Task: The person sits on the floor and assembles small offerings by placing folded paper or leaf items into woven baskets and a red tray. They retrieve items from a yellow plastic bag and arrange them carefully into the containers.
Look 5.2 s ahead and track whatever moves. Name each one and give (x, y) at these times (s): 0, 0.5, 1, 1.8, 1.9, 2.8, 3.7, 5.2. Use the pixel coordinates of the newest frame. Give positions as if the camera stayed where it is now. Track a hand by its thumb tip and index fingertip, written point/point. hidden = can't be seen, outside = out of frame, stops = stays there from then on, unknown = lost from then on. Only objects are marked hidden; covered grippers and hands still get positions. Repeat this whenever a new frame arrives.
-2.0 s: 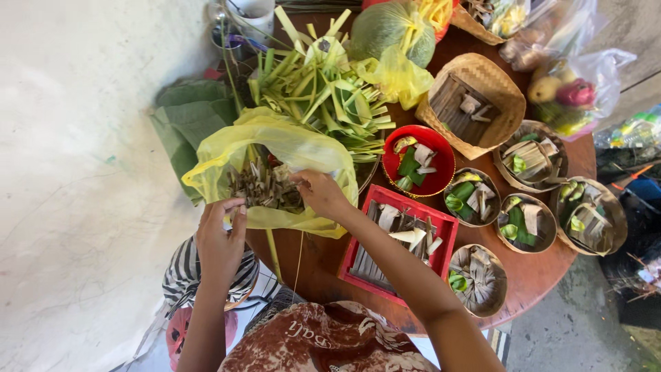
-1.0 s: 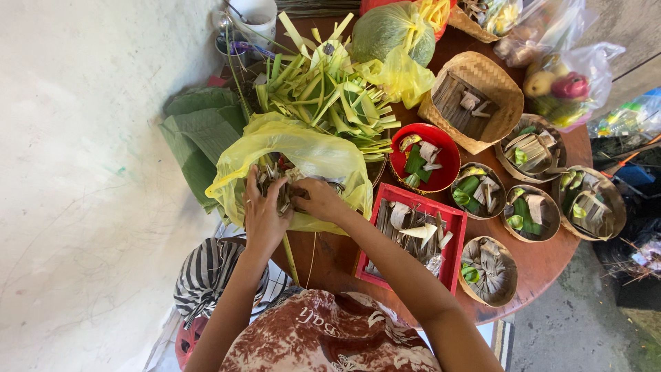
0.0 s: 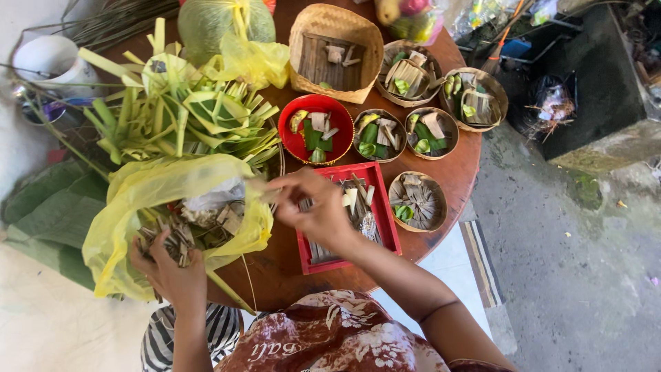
open yellow plastic bag: (178, 219) (168, 224) (167, 222) (166, 224) (166, 224) (166, 228) (165, 231) (204, 204)
small folded dried leaf piece: (262, 190) (466, 119) (441, 137) stops
left hand: (192, 252)/(166, 232) (196, 239)/(172, 228) (198, 235)/(172, 226) (200, 235)/(168, 221) (200, 235)/(169, 222) (204, 226)/(183, 217) (172, 251)/(140, 232) (195, 235)/(154, 228)
right hand: (283, 197)/(274, 182) (469, 128)/(470, 125) (438, 144)/(441, 141) (456, 140)/(452, 138) (456, 133)/(451, 132) (433, 170)/(429, 161) (242, 256)/(228, 248) (273, 196)/(274, 195)

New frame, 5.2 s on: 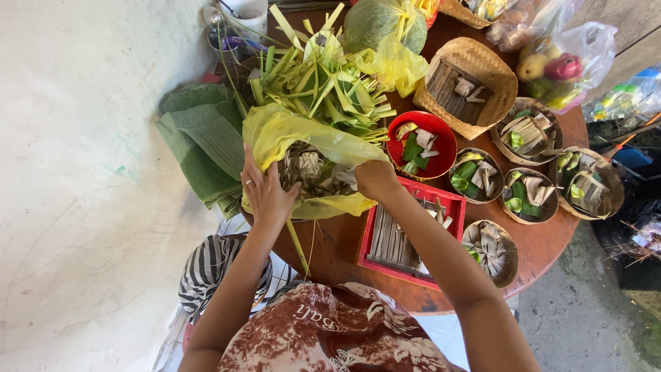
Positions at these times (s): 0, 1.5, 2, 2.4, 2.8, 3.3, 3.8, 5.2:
round whitish rice cake: (308, 163) (308, 163) (308, 163) (308, 163) (312, 171) (334, 158) stops
left hand: (298, 185)/(273, 164) (253, 183)/(248, 156) (264, 187)/(261, 155) (272, 178)/(269, 148) (271, 167)/(268, 132) (274, 175)/(273, 146) (278, 185)/(283, 160) (291, 177)/(287, 164)
right hand: (366, 183)/(367, 182) (298, 209)/(283, 185) (310, 191)/(302, 190) (316, 185)/(313, 175) (329, 187)/(327, 180) (350, 164)/(356, 153) (334, 190)/(325, 180) (369, 152)/(360, 145)

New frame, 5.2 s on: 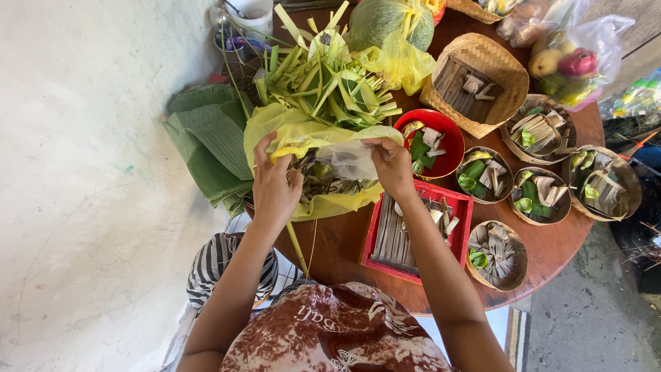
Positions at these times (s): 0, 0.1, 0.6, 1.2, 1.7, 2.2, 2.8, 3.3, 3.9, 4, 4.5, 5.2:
small white plastic bag: (346, 161) (344, 161) (339, 177) (332, 179) (331, 178) (336, 176) stops
left hand: (294, 174)/(290, 162) (297, 172)/(292, 163) (317, 192)/(311, 184) (308, 195)/(301, 191) (308, 195)/(293, 176) (326, 205)/(326, 177) (335, 211)/(328, 211) (346, 220)/(340, 216) (343, 215)/(340, 212) (345, 217)/(342, 213) (350, 225)/(348, 219) (352, 221)/(350, 217)
right hand: (372, 150)/(364, 142) (368, 153)/(358, 146) (332, 223)/(317, 212) (332, 221)/(318, 213) (332, 214)/(323, 201) (338, 215)/(334, 189) (344, 215)/(333, 200) (351, 206)/(341, 185) (349, 213)/(334, 201) (350, 213)/(334, 199) (350, 215)/(332, 201) (376, 207)/(366, 192)

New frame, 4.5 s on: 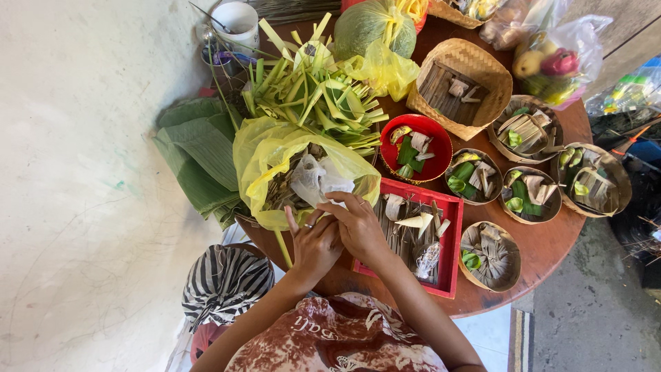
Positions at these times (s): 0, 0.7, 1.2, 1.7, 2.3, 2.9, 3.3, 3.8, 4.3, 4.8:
small white plastic bag: (320, 181) (322, 182) (324, 184) (325, 185) (328, 180) (326, 181) (323, 185) (336, 186) (323, 180) (327, 185)
left hand: (342, 229)/(340, 223) (344, 224)/(342, 221) (346, 225)/(344, 222) (345, 227)/(343, 224) (325, 199)/(322, 187) (304, 199)/(293, 173) (311, 202)/(304, 186) (329, 211)/(319, 211) (304, 194)/(305, 185) (312, 196)/(317, 198)
right hand: (341, 219)/(323, 205) (365, 210)/(354, 195) (418, 226)/(432, 228) (399, 230)/(410, 240) (344, 202)/(333, 191) (335, 200)/(352, 188) (342, 196)/(345, 190) (357, 216)/(358, 218) (325, 219)/(337, 178) (336, 206)/(339, 160)

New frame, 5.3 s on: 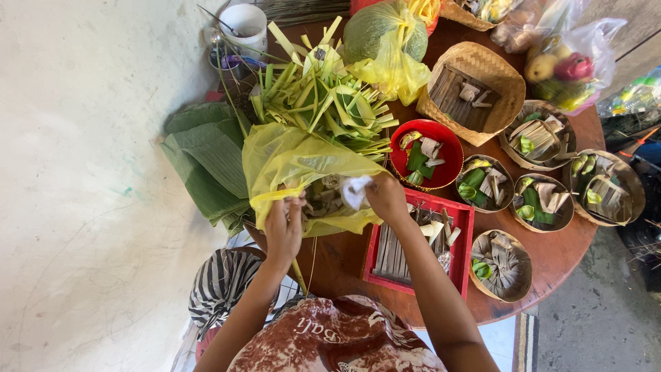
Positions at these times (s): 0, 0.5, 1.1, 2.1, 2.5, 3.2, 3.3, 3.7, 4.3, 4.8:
open yellow plastic bag: (313, 179) (312, 182) (311, 182) (322, 184) stops
small white plastic bag: (353, 190) (319, 191) (311, 184) (320, 178) stops
left hand: (297, 200)/(299, 197) (284, 196)/(277, 180) (291, 204)/(284, 193) (339, 221)/(339, 209) (349, 221)/(349, 209) stops
right hand: (367, 188)/(369, 186) (325, 192)/(321, 182) (323, 189)/(322, 174) (520, 341)/(550, 340) (510, 348)/(550, 361) outside outside outside outside (530, 367)/outside

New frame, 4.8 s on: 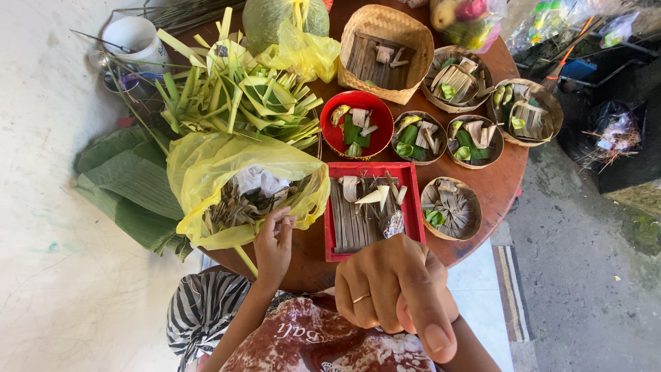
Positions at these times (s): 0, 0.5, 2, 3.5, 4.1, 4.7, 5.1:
open yellow plastic bag: (248, 189) (245, 190) (241, 186) (239, 182) (248, 165) (188, 76) outside
left hand: (289, 221)/(288, 210) (292, 220)/(292, 210) (233, 179)/(219, 170) (206, 167)/(180, 130) (259, 201)/(208, 111) (103, 13)/outside outside
right hand: (418, 318)/(444, 341) (410, 321)/(431, 342) (283, 203)/(277, 188) (296, 198)/(295, 168) (252, 172)/(225, 136) (338, 169)/(323, 159) (384, 166)/(375, 160)

